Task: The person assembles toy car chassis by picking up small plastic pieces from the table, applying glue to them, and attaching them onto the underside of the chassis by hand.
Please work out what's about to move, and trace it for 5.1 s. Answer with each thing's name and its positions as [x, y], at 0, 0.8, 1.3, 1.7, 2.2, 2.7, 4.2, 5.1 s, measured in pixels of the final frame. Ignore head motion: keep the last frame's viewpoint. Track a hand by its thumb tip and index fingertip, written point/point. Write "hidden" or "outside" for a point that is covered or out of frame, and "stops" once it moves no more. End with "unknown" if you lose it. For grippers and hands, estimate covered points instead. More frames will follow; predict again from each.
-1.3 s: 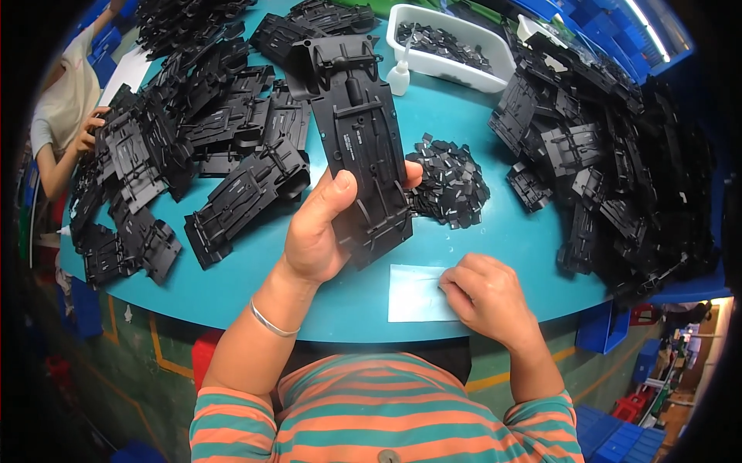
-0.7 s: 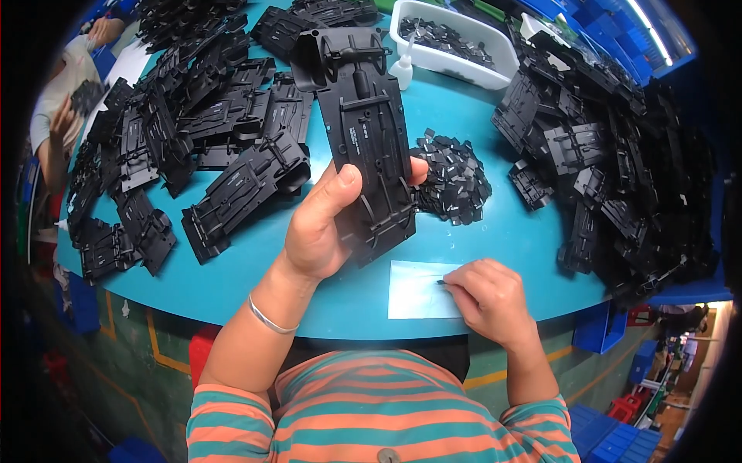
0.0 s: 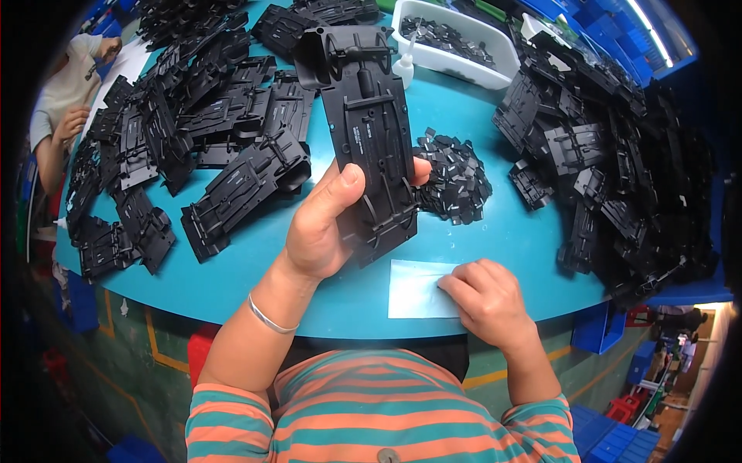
black toy car chassis: [366, 141] [369, 147] [369, 147] [383, 155] [383, 155] [384, 156] [390, 161] [387, 166]
small black plastic piece: hidden hidden [477, 263] [438, 252] [427, 252] [425, 251] [420, 260] [419, 262]
left hand: [350, 155]/[411, 155] [315, 146]/[415, 160] [320, 145]/[418, 160] [329, 161]/[431, 177] [333, 168]/[430, 173] [330, 173]/[427, 176] [358, 226]/[431, 185] [347, 235]/[432, 195]
right hand: [460, 291]/[452, 282] [484, 251]/[479, 247] [482, 260]/[484, 259] [440, 262]/[449, 256] [431, 262]/[440, 256] [430, 260]/[437, 253] [426, 263]/[430, 260] [422, 260]/[435, 260]

